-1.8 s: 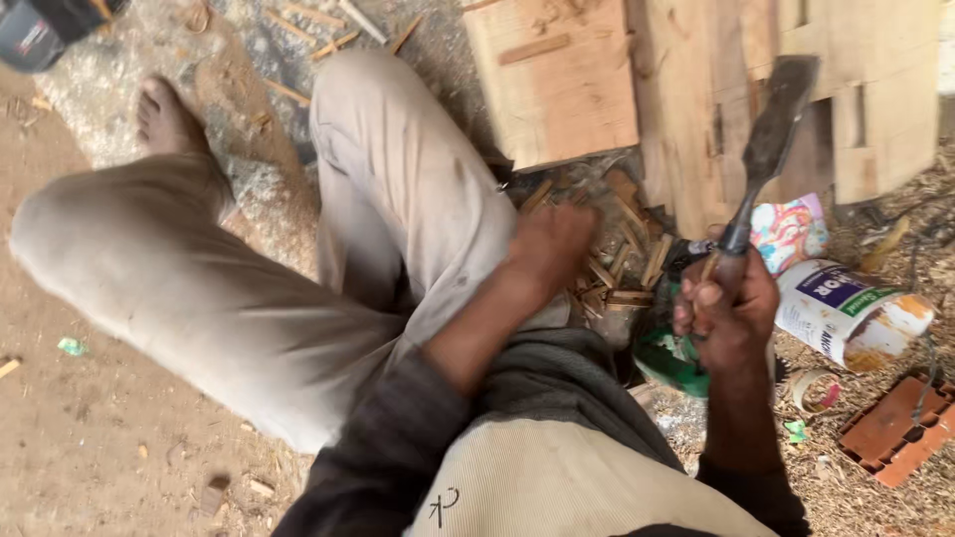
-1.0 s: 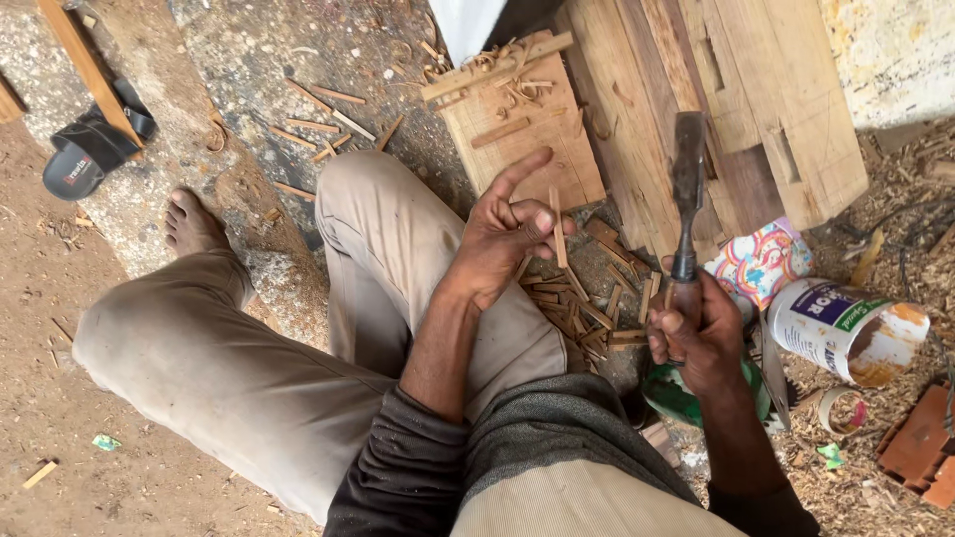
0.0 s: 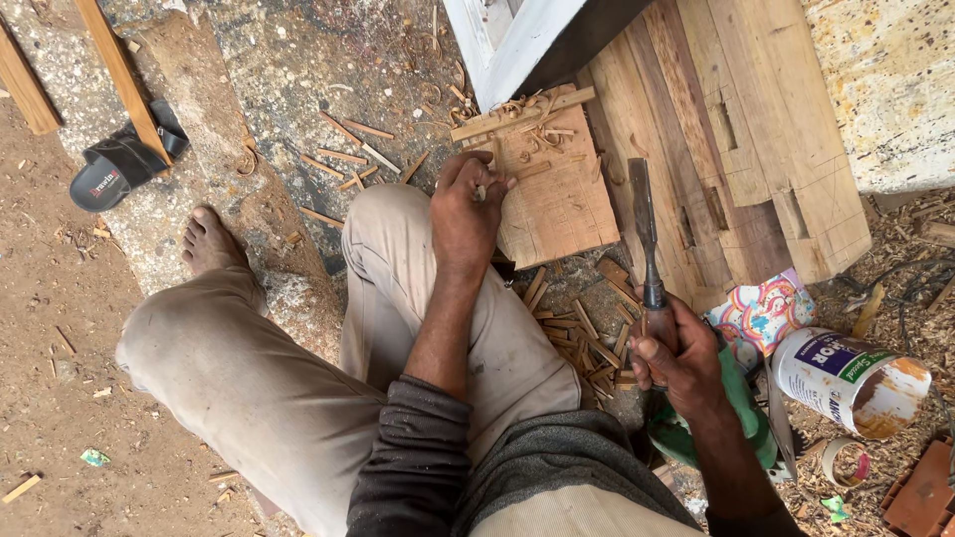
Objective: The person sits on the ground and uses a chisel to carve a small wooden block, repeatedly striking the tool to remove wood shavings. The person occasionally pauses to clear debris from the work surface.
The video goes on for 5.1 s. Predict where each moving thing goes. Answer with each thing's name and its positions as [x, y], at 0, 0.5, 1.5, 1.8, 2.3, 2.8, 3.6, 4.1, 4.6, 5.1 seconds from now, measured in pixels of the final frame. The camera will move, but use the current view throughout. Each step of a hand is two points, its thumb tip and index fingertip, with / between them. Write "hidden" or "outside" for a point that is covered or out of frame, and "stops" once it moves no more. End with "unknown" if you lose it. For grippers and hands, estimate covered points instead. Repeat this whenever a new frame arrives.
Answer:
wide chisel with wooden handle: [651, 268] [641, 272] [614, 260] [594, 258] [582, 258] [572, 259] [558, 258] [545, 219] [536, 207] [595, 207]
thin wooden peg: [497, 157] [495, 155] [495, 149] [510, 147] [503, 148] [507, 148] [508, 143] [504, 131] [506, 139] [508, 147]
left hand: [511, 180]/[489, 181] [505, 172]/[496, 167] [524, 193]/[512, 161] [526, 195]/[516, 167] [516, 198]/[512, 168] [499, 189]/[511, 164] [495, 177]/[513, 159] [504, 178]/[513, 152] [507, 181]/[518, 160] [516, 185]/[507, 166]
right hand: [642, 341]/[640, 294] [633, 340]/[634, 290] [623, 317]/[627, 275] [608, 315]/[617, 271] [598, 312]/[612, 271] [590, 307]/[596, 271] [566, 306]/[576, 261] [552, 267]/[565, 224] [543, 256]/[553, 215] [606, 241]/[596, 229]

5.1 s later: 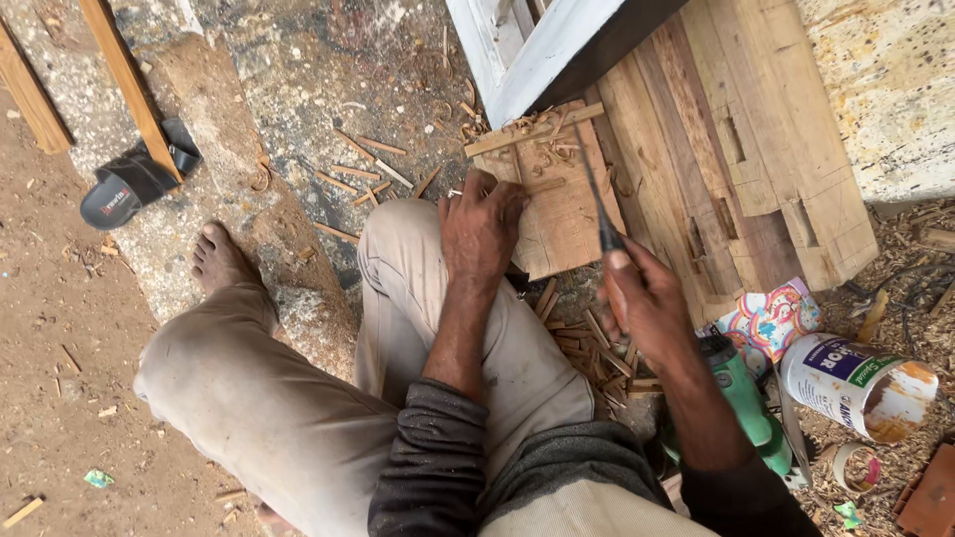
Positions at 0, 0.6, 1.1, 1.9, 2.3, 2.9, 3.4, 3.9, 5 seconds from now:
wide chisel with wooden handle: [604, 224] [608, 263] [590, 270] [573, 279] [577, 274] [564, 261] [548, 224] [600, 268] [556, 227]
left hand: [526, 203]/[517, 185] [529, 202]/[514, 205] [526, 207]/[523, 176] [511, 203]/[527, 177] [510, 204]/[527, 179] [514, 202]/[529, 180] [519, 197]/[530, 161] [523, 202]/[530, 192] [522, 200]/[519, 156]
right hand: [617, 258]/[605, 245] [621, 316]/[624, 282] [606, 325]/[620, 281] [584, 329]/[595, 287] [583, 328]/[595, 286] [565, 311]/[579, 270] [556, 267]/[568, 230] [615, 315]/[629, 279] [565, 266]/[578, 228]

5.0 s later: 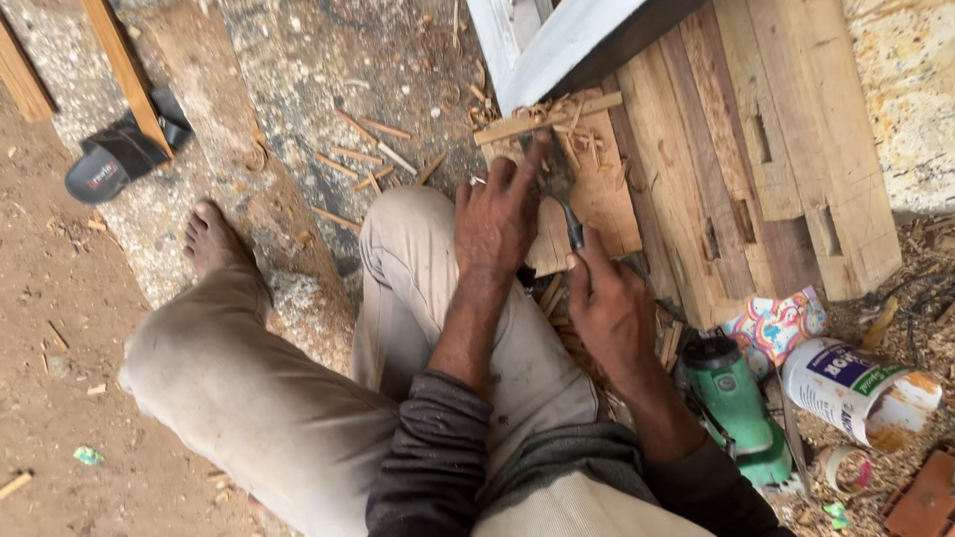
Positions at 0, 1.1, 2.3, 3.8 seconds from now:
wide chisel with wooden handle: [570, 216] [602, 271] [566, 233] [729, 316]
left hand: [535, 186]/[534, 139] [535, 191]/[542, 159] [517, 198]/[537, 168] [531, 226]/[539, 226]
right hand: [578, 258]/[593, 218] [621, 323]/[633, 291] [572, 278]/[587, 242] [689, 363]/[696, 343]

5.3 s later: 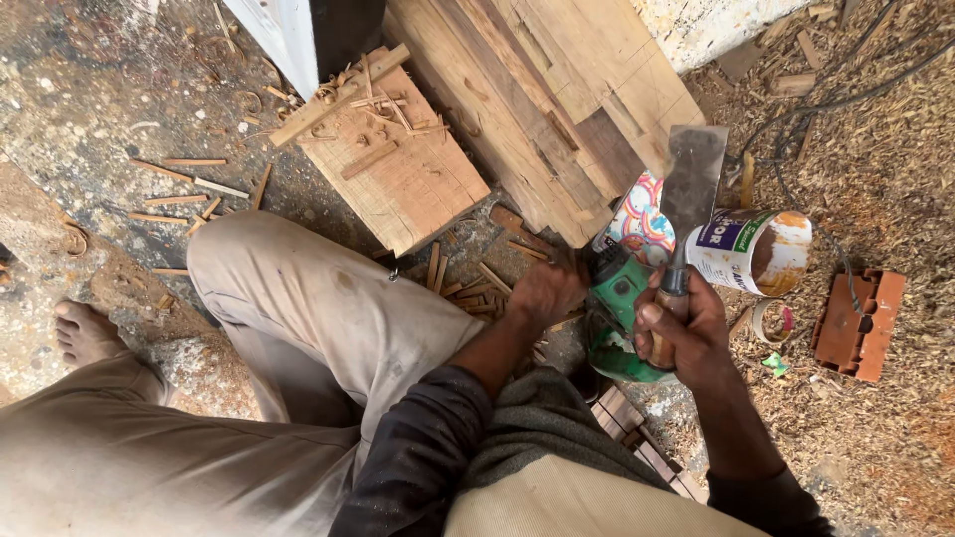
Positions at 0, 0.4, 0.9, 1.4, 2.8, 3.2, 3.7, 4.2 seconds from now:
wide chisel with wooden handle: [679, 254] [673, 246] [652, 240] [643, 234] [511, 229] [455, 181] [451, 201] [451, 213]
left hand: [562, 286]/[564, 275] [535, 280]/[541, 270] [509, 274]/[536, 271] [536, 262]/[551, 254] [365, 178]/[334, 147] [359, 176]/[341, 151] [365, 175]/[354, 165] [359, 176]/[341, 154]
right hand: [644, 306]/[650, 280] [642, 301]/[647, 277] [630, 296]/[630, 269] [623, 291]/[621, 262] [519, 283]/[512, 253] [476, 224]/[479, 181] [476, 247]/[480, 202] [486, 269]/[482, 211]

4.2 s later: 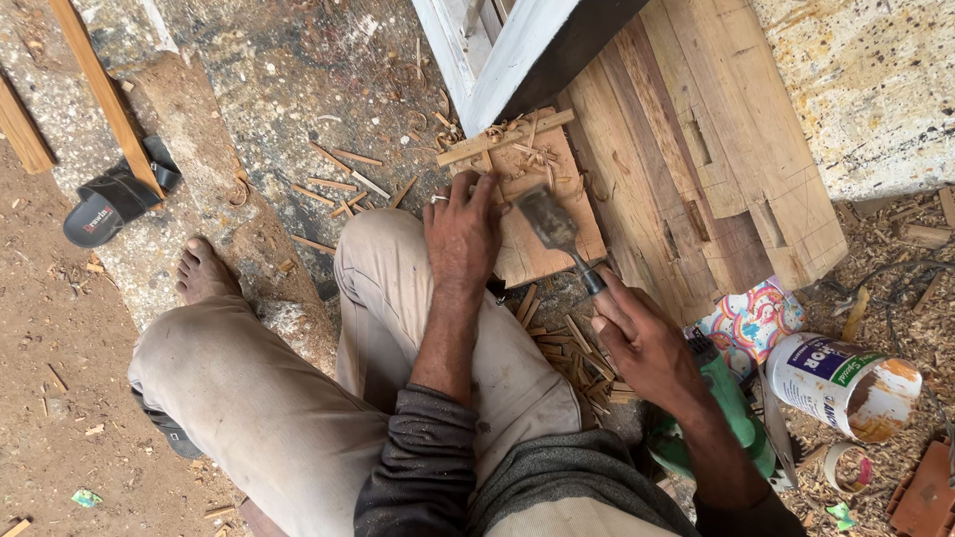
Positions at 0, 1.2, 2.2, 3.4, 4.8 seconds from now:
wide chisel with wooden handle: [580, 263] [548, 270] [534, 236] [610, 274] [557, 278]
left hand: [506, 204]/[497, 181] [496, 198]/[506, 193] [489, 201]/[502, 178] [508, 203]/[496, 200] [486, 208]/[499, 179]
right hand: [598, 323]/[609, 270] [556, 318]/[568, 270] [546, 289]/[556, 247] [632, 313]/[622, 289] [570, 325]/[579, 282]

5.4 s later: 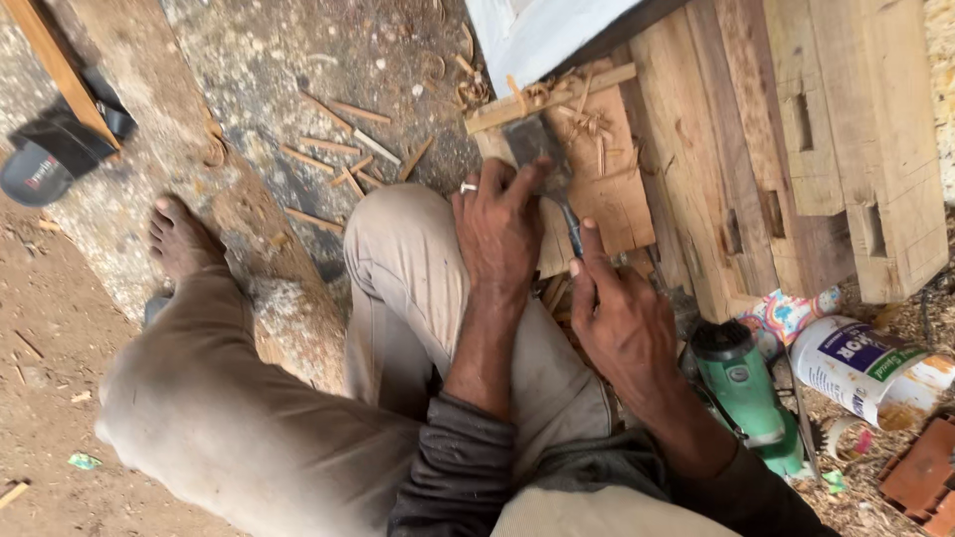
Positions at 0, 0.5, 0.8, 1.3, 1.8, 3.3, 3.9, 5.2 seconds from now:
wide chisel with wooden handle: [569, 216] [579, 244] [568, 208] [663, 244] [633, 267] [664, 221] [656, 250] [593, 255]
thin wooden peg: [521, 107] [528, 129] [531, 135] stops
left hand: [526, 194]/[542, 168] [529, 192]/[545, 171] [531, 194]/[546, 156] [554, 188]/[540, 186] [549, 190]/[543, 156] [549, 178]/[542, 170] [554, 176]/[536, 185] [526, 186]/[547, 156]
right hand: [578, 274]/[593, 223] [580, 295]/[598, 243] [574, 270]/[590, 221] [682, 299]/[663, 266] [649, 325]/[661, 276] [688, 265]/[661, 234] [679, 298]/[664, 257] [596, 300]/[611, 253]

